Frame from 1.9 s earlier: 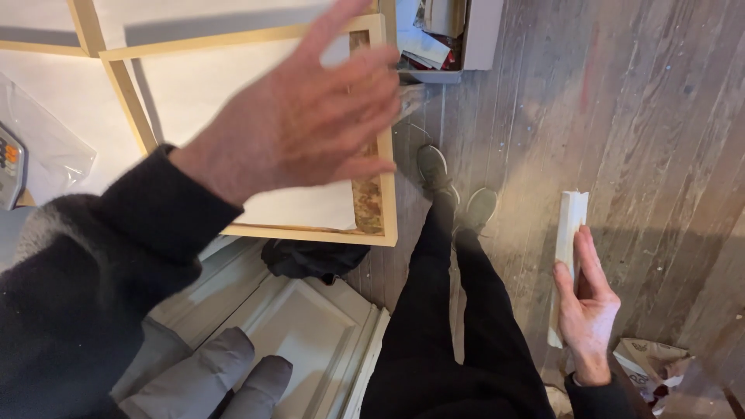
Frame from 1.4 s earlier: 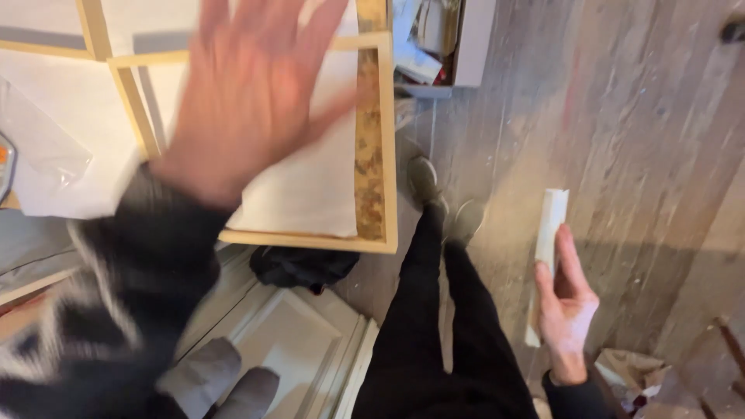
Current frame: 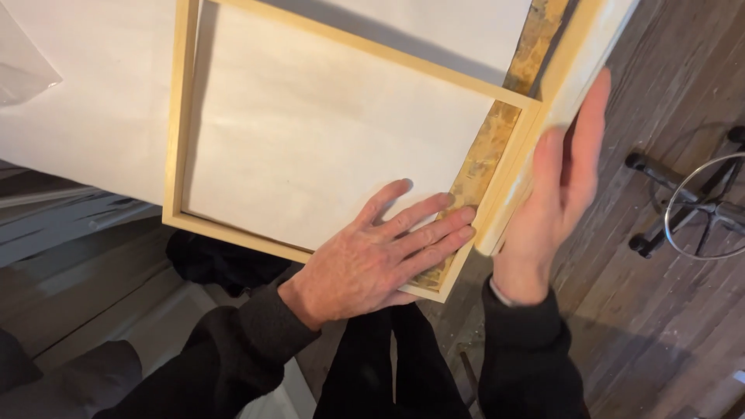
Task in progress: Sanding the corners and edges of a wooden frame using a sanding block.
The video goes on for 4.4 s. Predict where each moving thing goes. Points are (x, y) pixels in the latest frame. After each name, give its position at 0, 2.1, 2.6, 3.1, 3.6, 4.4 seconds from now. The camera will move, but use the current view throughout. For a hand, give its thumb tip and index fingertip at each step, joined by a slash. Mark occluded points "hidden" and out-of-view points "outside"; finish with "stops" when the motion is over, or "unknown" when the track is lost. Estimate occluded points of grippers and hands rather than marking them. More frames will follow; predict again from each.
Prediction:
sanding block: (559, 107) (576, 137) (549, 320) (547, 314) (487, 307) (491, 240)
light wooden frame: (338, 140) (326, 138) (325, 155) (378, 109) (383, 120) (377, 147)
left hand: (421, 301)/(468, 229) (426, 314)/(448, 217) (312, 40)/(337, 40) (267, 120)/(265, 100) (297, 111)/(267, 79) (448, 311)/(465, 220)
right hand: (538, 156)/(587, 101) (624, 76)/(622, 79) (539, 330)/(562, 299) (551, 335)/(576, 289) (499, 329)/(513, 276) (486, 264)/(521, 221)

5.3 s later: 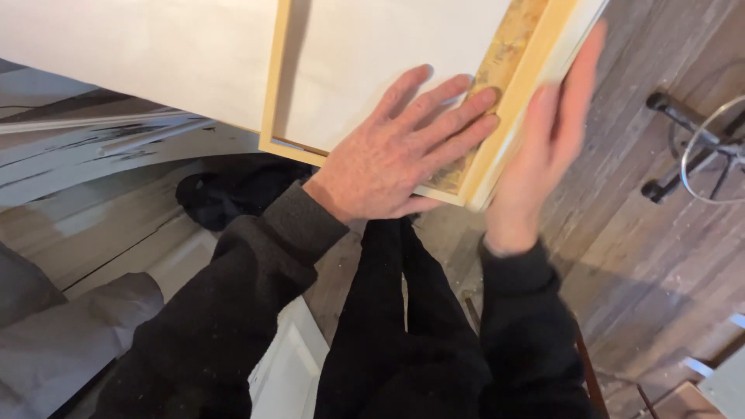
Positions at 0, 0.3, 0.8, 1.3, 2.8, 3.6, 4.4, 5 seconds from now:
sanding block: (536, 81) (521, 98) (532, 82) (473, 195) outside outside outside (540, 82)
light wooden frame: (407, 52) (396, 50) (400, 50) (396, 41) (413, 1) (409, 13) (408, 15) (407, 20)
left hand: (460, 210)/(490, 114) (464, 204)/(490, 114) (456, 204)/(486, 111) (443, 211)/(485, 113) (451, 194)/(493, 115) (430, 222)/(489, 120) (433, 218)/(491, 117) (452, 203)/(491, 115)
right hand: (528, 108)/(579, 54) (518, 124)/(556, 77) (522, 108)/(573, 53) (471, 203)/(508, 160) outside outside outside (540, 82)/(578, 23)

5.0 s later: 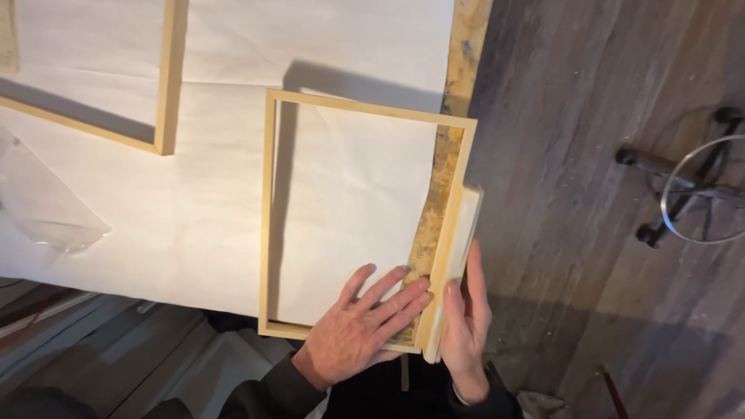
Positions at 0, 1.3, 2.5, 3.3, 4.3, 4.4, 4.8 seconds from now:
sanding block: (454, 274) (450, 264) (477, 124) (486, 114) (475, 142) (448, 222) (459, 207)
light wooden frame: (359, 223) (343, 217) (350, 214) (345, 219) (343, 213) (344, 217) (353, 209)
left hand: (411, 358)/(427, 292) (405, 353)/(417, 291) (409, 354)/(416, 290) (405, 353)/(412, 291) (401, 354)/(412, 292) (402, 353)/(413, 292) (408, 353)/(422, 288)
right hand: (453, 274)/(473, 229) (440, 275)/(463, 240) (451, 178)/(489, 144) (460, 152)/(499, 120) (450, 190)/(489, 156) (437, 249)/(467, 215) (444, 239)/(474, 212)

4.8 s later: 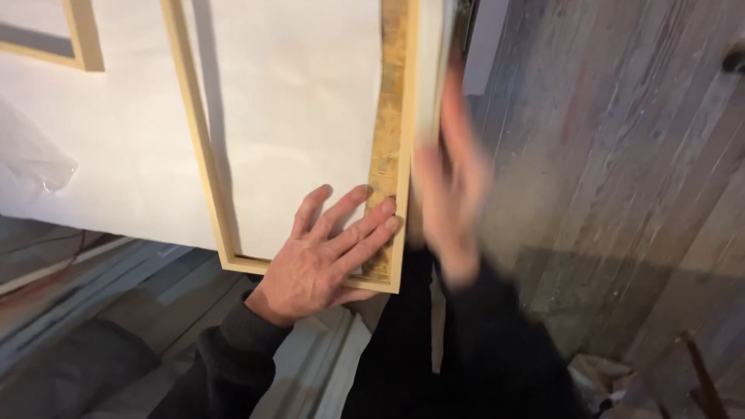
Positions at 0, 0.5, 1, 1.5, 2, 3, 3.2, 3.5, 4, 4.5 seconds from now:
sanding block: (428, 105) (421, 265) (427, 242) (420, 248) (415, 251) (429, 197) (439, 18) (440, 22) outside (414, 44)
light wooden frame: (303, 128) (313, 164) (331, 186) (322, 175) (317, 147) (316, 130) (311, 132) (324, 131) stops
left hand: (389, 301)/(397, 222) (404, 308)/(398, 222) (392, 301)/(405, 220) (397, 305)/(401, 220) (401, 304)/(396, 220) (375, 281)/(393, 220) (374, 284)/(392, 220) (379, 283)/(398, 220) (385, 291)/(397, 222) (395, 306)/(399, 220)
right hand: (417, 154)/(445, 106) (416, 285)/(436, 242) (416, 274)/(441, 227) (413, 279)/(427, 231) (411, 264)/(435, 212) (428, 208)/(453, 144) (429, 81)/outside (435, 71)/outside (437, 43)/outside (426, 74)/outside

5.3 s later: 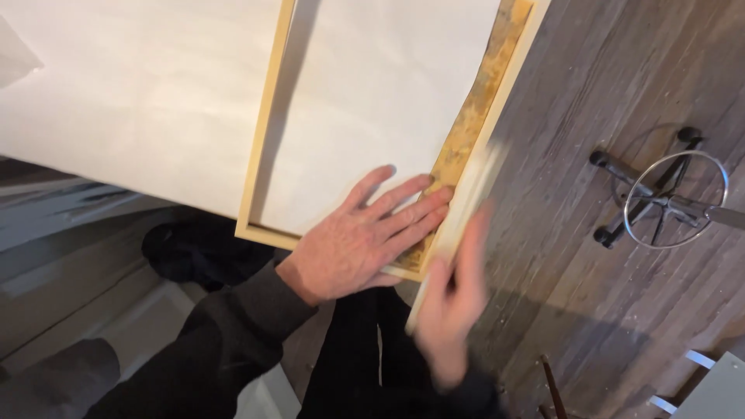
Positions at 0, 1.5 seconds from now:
light wooden frame: (378, 105) (388, 118)

